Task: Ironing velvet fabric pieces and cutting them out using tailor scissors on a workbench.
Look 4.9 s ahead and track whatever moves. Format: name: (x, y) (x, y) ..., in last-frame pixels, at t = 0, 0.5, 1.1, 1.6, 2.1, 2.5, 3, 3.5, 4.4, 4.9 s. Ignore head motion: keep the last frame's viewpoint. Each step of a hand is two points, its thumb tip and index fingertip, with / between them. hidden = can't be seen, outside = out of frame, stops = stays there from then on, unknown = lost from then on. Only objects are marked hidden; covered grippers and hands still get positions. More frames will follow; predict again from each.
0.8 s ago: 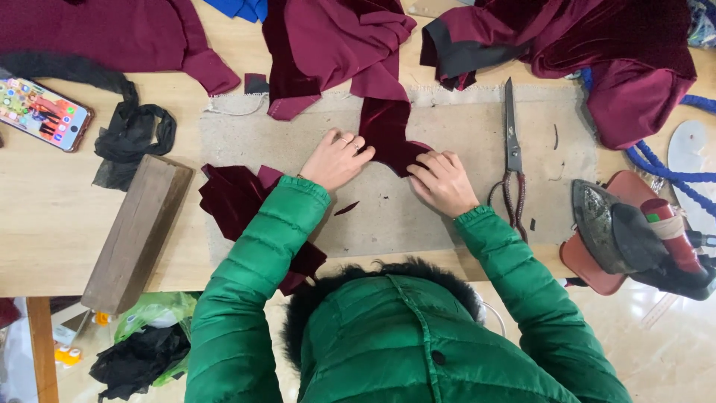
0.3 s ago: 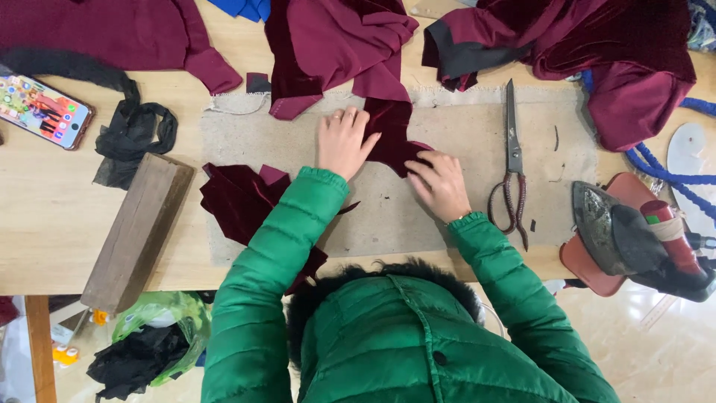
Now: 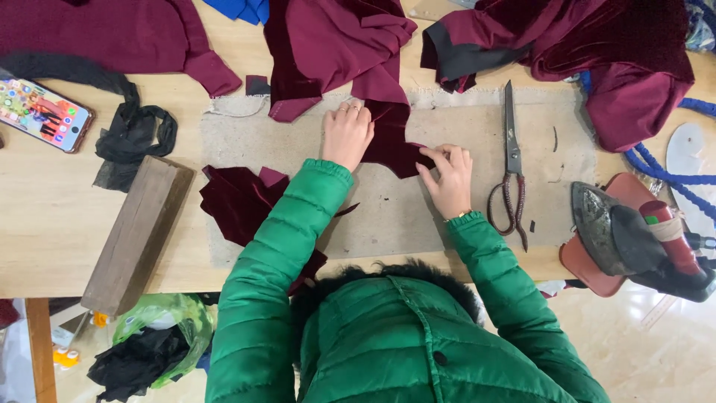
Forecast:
tailor scissors: (512, 163) (512, 163) (512, 163) (512, 163) (512, 163) (512, 163) (512, 163) (515, 162) (473, 233) (461, 216)
left hand: (373, 121)/(364, 121) (378, 142)/(375, 121) (399, 194)/(403, 155) (378, 137)/(376, 118) (375, 128)/(358, 99) (390, 170)/(387, 132) (398, 203)/(407, 168) (399, 203)/(409, 169) (404, 207)/(408, 169) (405, 208)/(409, 170)
right hand: (418, 164)/(421, 152) (413, 164)/(418, 150) (408, 183)/(404, 159) (405, 189)/(401, 164) (405, 191)/(400, 165) (403, 190)/(402, 162) (459, 177)/(465, 154) (508, 215)/(530, 185) (501, 259)/(475, 240) (473, 241)/(457, 216)

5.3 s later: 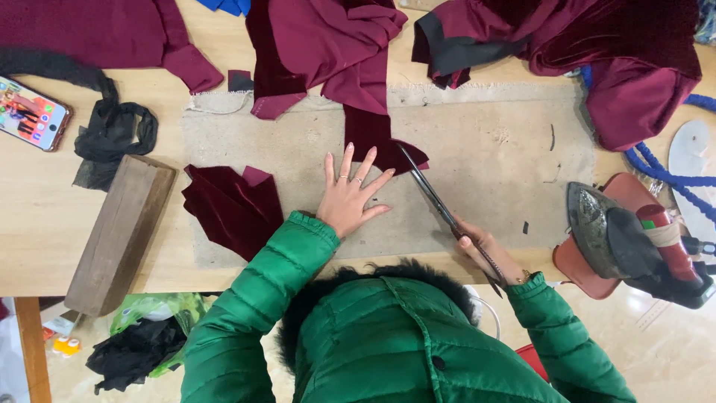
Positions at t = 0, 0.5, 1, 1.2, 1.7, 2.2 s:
tailor scissors: (444, 213) (439, 199) (444, 192) (441, 182) (444, 170) (435, 148)
right hand: (459, 233)/(444, 213) (446, 219)/(440, 196) (448, 206)/(442, 187) (446, 198)/(439, 176) (464, 189)/(446, 169) (458, 159)/(435, 144)

